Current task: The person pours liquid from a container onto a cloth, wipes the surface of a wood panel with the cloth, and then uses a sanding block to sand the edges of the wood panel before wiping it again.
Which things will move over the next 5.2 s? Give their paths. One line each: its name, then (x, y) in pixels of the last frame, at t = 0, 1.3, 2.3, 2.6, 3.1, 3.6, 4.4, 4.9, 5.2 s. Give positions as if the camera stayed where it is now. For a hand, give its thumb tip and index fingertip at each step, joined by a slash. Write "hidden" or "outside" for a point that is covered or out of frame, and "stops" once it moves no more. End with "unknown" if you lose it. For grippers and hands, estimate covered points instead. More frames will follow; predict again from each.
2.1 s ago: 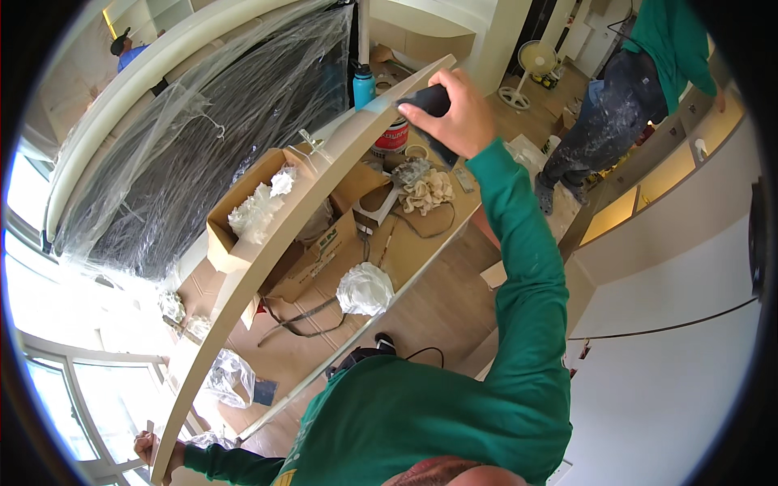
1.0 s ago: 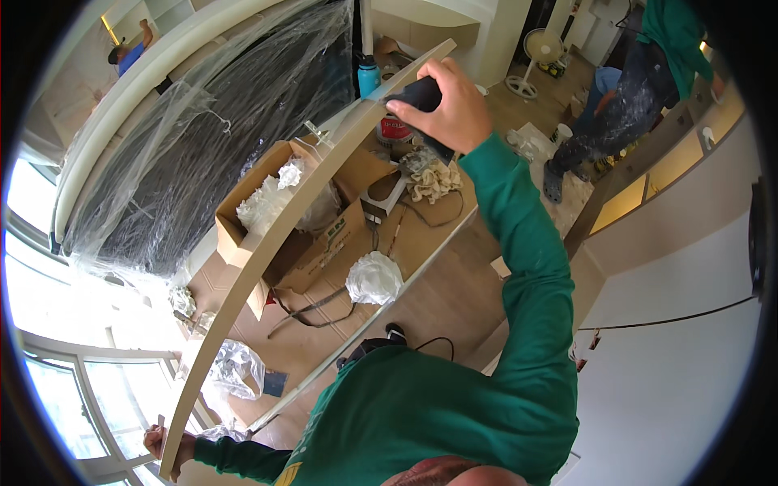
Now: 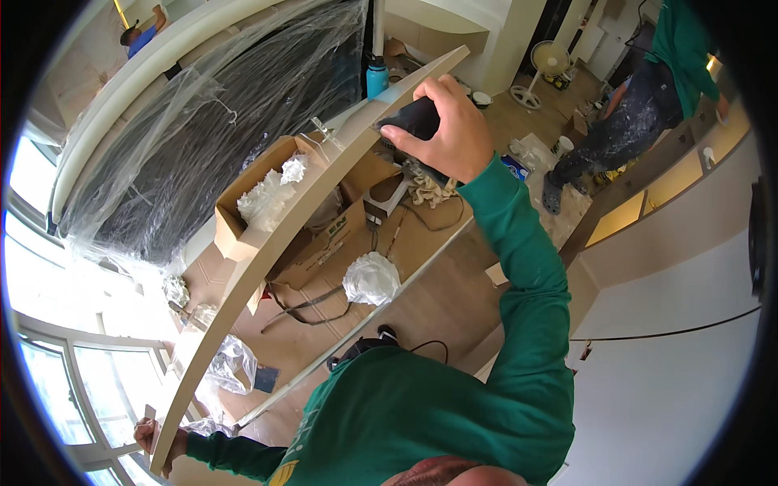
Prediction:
glossy beige wood panel: (292, 216) (293, 214) (289, 223) (286, 228) (285, 233) (284, 235) (280, 247) (285, 242) (279, 248)
flat black sanding block: (417, 122) (449, 98) (423, 121) (417, 131) (413, 141) (394, 155) (381, 167) (390, 153) (386, 159)
left hand: (150, 461)/(143, 423) (150, 426)/(148, 427) (147, 430)/(146, 421) (146, 432)/(146, 420) (151, 433)/(149, 422) (149, 430)/(149, 422) (154, 439)/(153, 426) (154, 430)/(153, 423) (154, 440)/(153, 421)
right hand: (391, 127)/(424, 98) (426, 92)/(455, 79) (399, 117)/(430, 96) (392, 127)/(426, 107) (387, 140)/(422, 115) (368, 160)/(401, 130) (357, 166)/(391, 133) (365, 157)/(398, 122) (360, 162)/(392, 130)

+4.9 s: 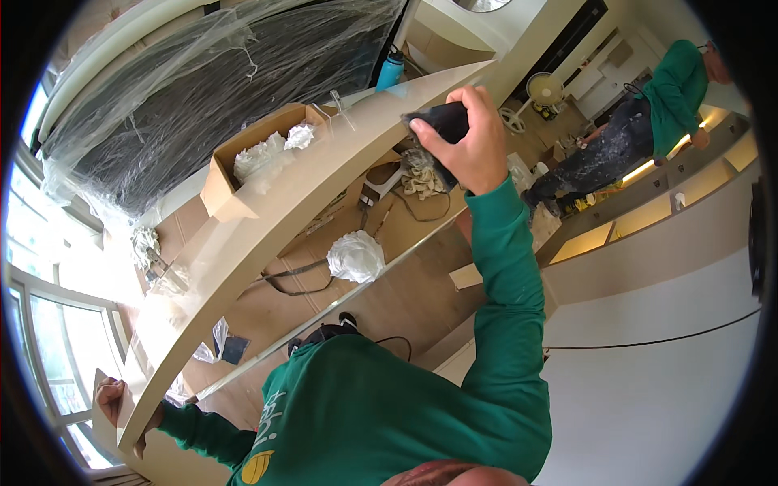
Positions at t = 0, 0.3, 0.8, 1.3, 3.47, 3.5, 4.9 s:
glossy beige wood panel: (289, 200) (283, 205) (280, 217) (270, 229) (182, 264) (183, 265) (187, 281)
flat black sanding block: (441, 128) (438, 131) (428, 149) (418, 164) (383, 189) (392, 184) (305, 229)
left hand: (115, 397)/(113, 389) (116, 409)/(113, 386) (125, 401)/(119, 389) (132, 416)/(119, 389) (125, 361)/(109, 351) (125, 361)/(109, 351) (140, 377)/(115, 356)
right hand: (419, 125)/(453, 104) (415, 128)/(449, 109) (403, 144)/(439, 123) (392, 156)/(430, 136) (380, 136)/(391, 145) (382, 127)/(400, 136) (268, 219)/(314, 196)

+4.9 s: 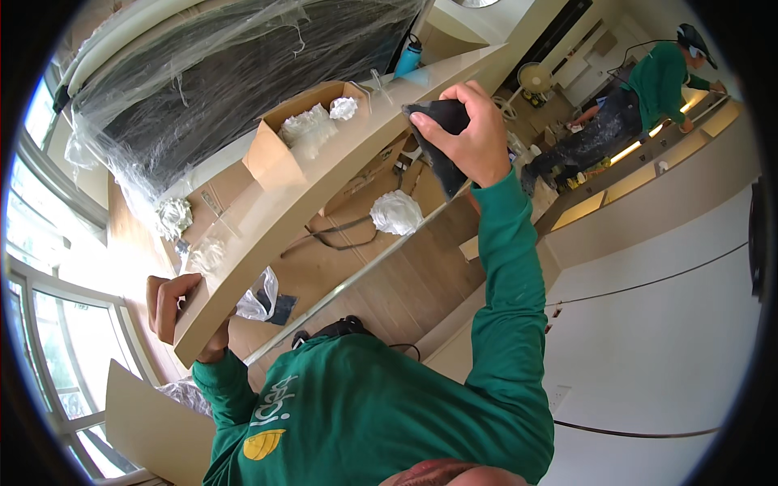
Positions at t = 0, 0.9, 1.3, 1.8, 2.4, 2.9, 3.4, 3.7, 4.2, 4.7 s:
glossy beige wood panel: (322, 173) (316, 178) (315, 180) (313, 182) (305, 185) (288, 193) (288, 200) stops
flat black sanding block: (441, 128) (431, 138) (440, 129) (435, 136) (424, 154) (392, 187) (379, 208) (400, 182) (393, 193) (392, 192)
right hand: (417, 118)/(446, 109) (407, 132)/(438, 115) (411, 125)/(444, 112) (407, 130)/(441, 115) (395, 147)/(429, 130) (363, 185)/(400, 159) (348, 207)/(387, 176) (369, 179)/(409, 158) (363, 192)/(403, 167) (358, 192)/(400, 165)

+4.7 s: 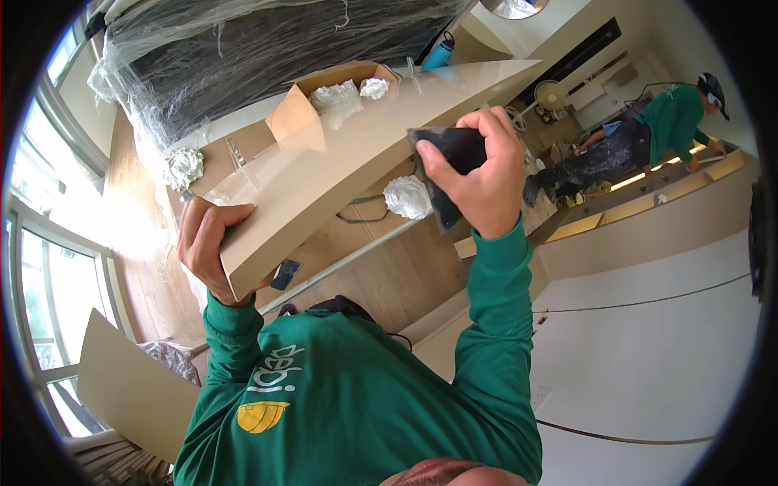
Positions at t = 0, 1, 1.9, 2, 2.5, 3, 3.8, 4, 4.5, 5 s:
glossy beige wood panel: (348, 147) (369, 143) (347, 149) (343, 151) (335, 158) (325, 167) (307, 179) (304, 180) (301, 182) (313, 171)
flat black sanding block: (452, 157) (478, 138) (417, 188) (434, 173) (403, 204) (382, 221) (355, 256) (356, 259) (347, 267) (412, 215)
left hand: (291, 230)/(241, 210) (276, 224)/(239, 211) (290, 228)/(244, 208) (290, 225)/(243, 208) (275, 232)/(247, 211) (277, 231)/(248, 212) (289, 235)/(253, 214) stops
right hand: (423, 151)/(462, 136) (454, 121)/(481, 119) (382, 182)/(428, 164) (399, 166)/(445, 152) (365, 203)/(412, 181) (338, 221)/(388, 194) (306, 255)/(359, 226) (304, 261)/(357, 234) (303, 267)/(353, 239) (376, 200)/(421, 181)

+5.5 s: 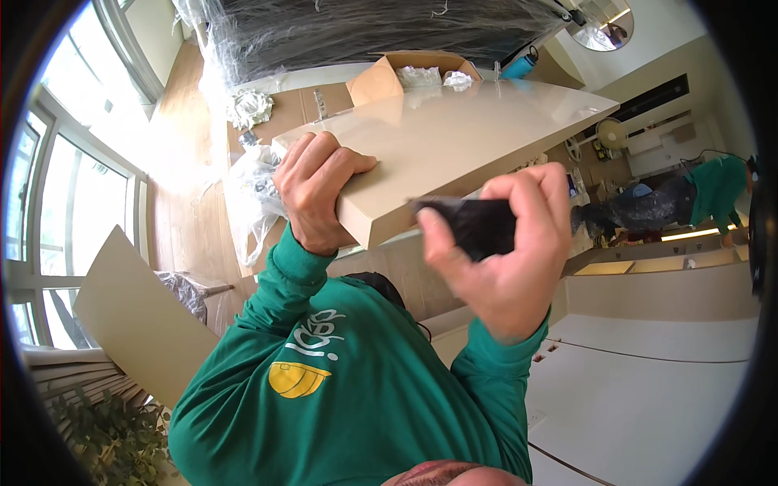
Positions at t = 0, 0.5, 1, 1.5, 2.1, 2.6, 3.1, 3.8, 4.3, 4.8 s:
glossy beige wood panel: (432, 140) (422, 140) (421, 141) (444, 136) (442, 138) (426, 137) (423, 138) (420, 142) stops
flat black sanding block: (472, 227) (441, 257) (450, 252) (537, 199) (490, 217) (440, 240) (447, 245) (464, 249) (457, 260) (459, 252)
left hand: (385, 192)/(362, 163) (387, 194)/(359, 164) (388, 197)/(362, 166) (381, 193)/(367, 167) (381, 194)/(368, 167) (387, 199)/(364, 167) (390, 205)/(367, 171) (391, 204)/(365, 169) (397, 206)/(368, 169) (396, 208)/(365, 170)
right hand: (430, 219)/(487, 203) (410, 241)/(469, 224) (396, 246)/(460, 231) (526, 165)/(550, 174) (460, 195)/(508, 189) (407, 226)/(466, 211) (418, 227)/(473, 212) (412, 234)/(476, 223) (412, 241)/(475, 230) (403, 243)/(467, 232)

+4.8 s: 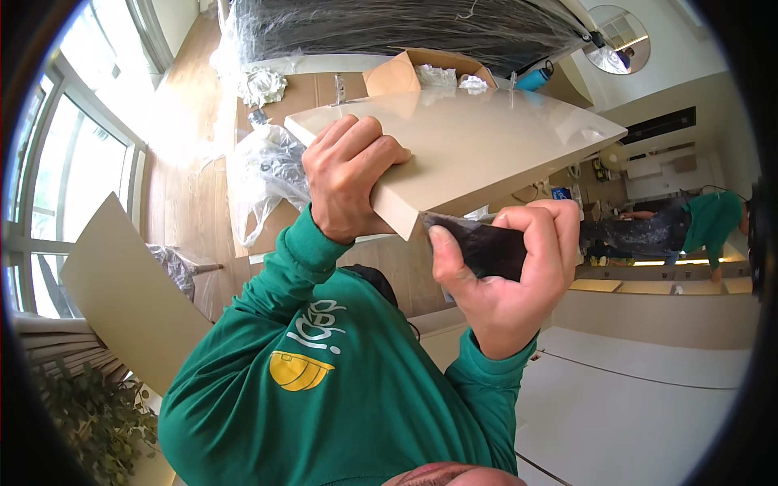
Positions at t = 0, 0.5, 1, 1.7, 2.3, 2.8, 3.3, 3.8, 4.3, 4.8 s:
glossy beige wood panel: (446, 142) (450, 143) (450, 138) (494, 126) (491, 94) (477, 110) (485, 121) (494, 125) stops
flat black sanding block: (485, 249) (491, 256) (512, 244) (537, 261) (584, 195) (589, 173) (601, 157) (587, 153) (588, 149) (582, 146)
left hand: (419, 201)/(395, 160) (421, 203)/(398, 161) (413, 192)/(395, 158) (421, 185)/(360, 138) (296, 155)/(268, 133) (292, 194)/(265, 144) (322, 195)/(280, 154) (377, 241)/(297, 150) (387, 256)/(298, 148) (396, 219)/(320, 150)
right hand: (432, 235)/(495, 231) (446, 237)/(504, 234) (476, 221)/(523, 225) (535, 244)/(548, 241) (586, 183)/(601, 155) (589, 161)/(610, 132) (594, 141)/(606, 145) (576, 140)/(593, 139) (578, 133)/(593, 134) (572, 133)/(590, 131)

